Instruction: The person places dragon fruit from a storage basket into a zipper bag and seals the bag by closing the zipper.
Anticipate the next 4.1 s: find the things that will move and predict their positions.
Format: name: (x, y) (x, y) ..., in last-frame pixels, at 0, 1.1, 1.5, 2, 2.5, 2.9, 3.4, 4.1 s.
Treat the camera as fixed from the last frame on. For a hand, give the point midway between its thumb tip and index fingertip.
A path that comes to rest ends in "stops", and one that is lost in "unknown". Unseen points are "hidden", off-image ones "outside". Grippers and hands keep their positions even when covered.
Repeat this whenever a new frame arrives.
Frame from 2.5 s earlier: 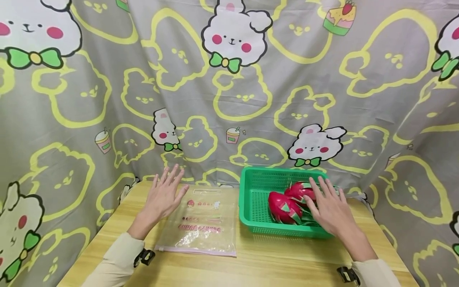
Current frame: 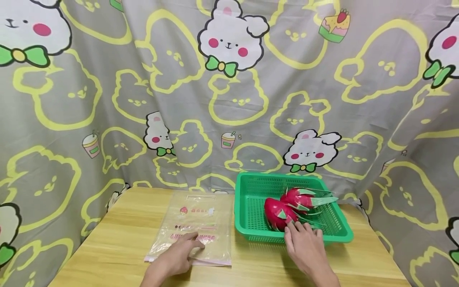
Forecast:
clear plastic zipper bag: (195, 228) (194, 228) (194, 230) (193, 220) (193, 217) (191, 205) (187, 187) (192, 188)
left hand: (195, 258) (196, 250) (189, 258) (187, 236) (180, 224) (174, 216) (175, 203) (179, 204)

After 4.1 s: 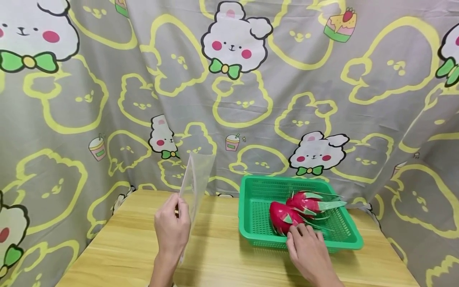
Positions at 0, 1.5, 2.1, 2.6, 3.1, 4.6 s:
clear plastic zipper bag: (195, 191) (235, 208) (232, 223) (224, 215) (228, 225) (216, 224)
left hand: (182, 207) (230, 227) (220, 222) (191, 216) (205, 224) (194, 220)
right hand: (289, 236) (251, 224) (255, 223) (266, 219) (255, 218) (245, 220)

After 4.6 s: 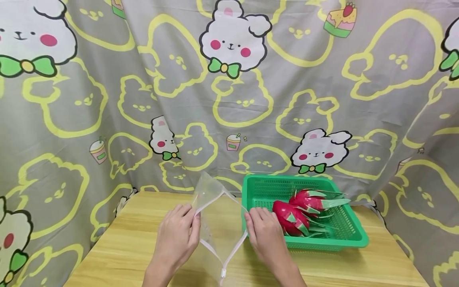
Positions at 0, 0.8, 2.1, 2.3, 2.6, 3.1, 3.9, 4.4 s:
clear plastic zipper bag: (219, 225) (198, 219) (206, 219) (206, 217) (204, 221) (197, 222) stops
left hand: (196, 222) (177, 203) (180, 203) (185, 201) stops
right hand: (247, 221) (226, 248) (241, 215) (236, 213) (233, 216) (238, 213) (281, 190) (294, 195)

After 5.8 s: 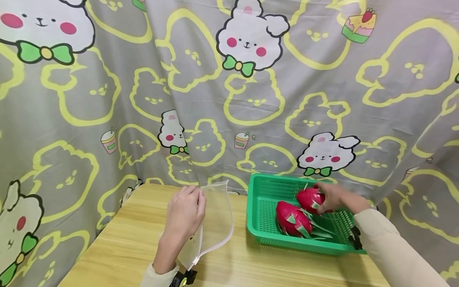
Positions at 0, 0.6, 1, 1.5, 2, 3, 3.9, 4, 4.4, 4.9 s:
clear plastic zipper bag: (208, 225) (204, 230) (198, 228) (194, 225) (195, 226) stops
red dragon fruit: (314, 199) (316, 185) (320, 185) (321, 189) (315, 191) (318, 193) (318, 193) (315, 193) (309, 193) (288, 191)
right hand: (318, 200) (323, 186) (330, 188) (331, 194) (323, 195) (319, 200) (312, 203) (311, 204) (308, 204) (298, 199)

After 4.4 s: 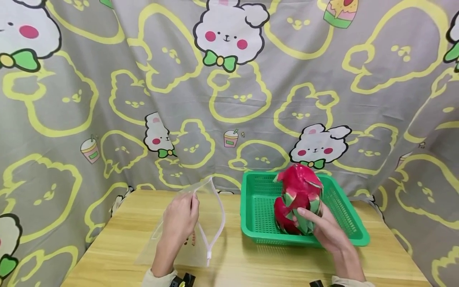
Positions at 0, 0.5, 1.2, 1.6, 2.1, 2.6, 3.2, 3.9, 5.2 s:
clear plastic zipper bag: (186, 230) (187, 231) (189, 234) (192, 236) (186, 233) (187, 233) (196, 239) (193, 240) (192, 235)
red dragon fruit: (301, 189) (279, 189) (240, 203) (227, 213) (220, 222) (215, 231) (212, 243) (202, 245) (195, 240)
left hand: (193, 205) (194, 205) (196, 207) (198, 208) (206, 208) (204, 208) (204, 207) (206, 208) (198, 202)
right hand: (301, 201) (290, 196) (254, 211) (241, 221) (232, 228) (223, 238) (233, 240) (223, 242) (209, 241)

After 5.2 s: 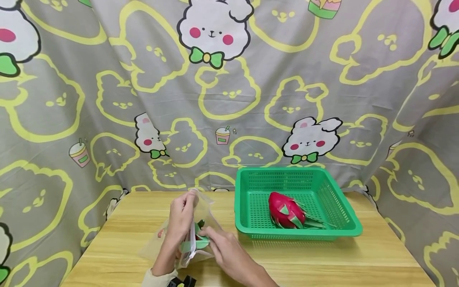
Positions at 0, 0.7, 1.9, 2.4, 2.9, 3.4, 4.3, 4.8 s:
clear plastic zipper bag: (185, 234) (184, 231) (188, 233) (192, 233) stops
red dragon fruit: (188, 240) (186, 235) (189, 234) (192, 237) (202, 242) (200, 238) (201, 242) (201, 244)
left hand: (190, 201) (180, 200) (176, 203) (168, 203) (158, 205) (162, 206) (164, 211) (149, 216)
right hand: (203, 240) (211, 233) (222, 225) (229, 219) (227, 205) (221, 207) (220, 200) (231, 192)

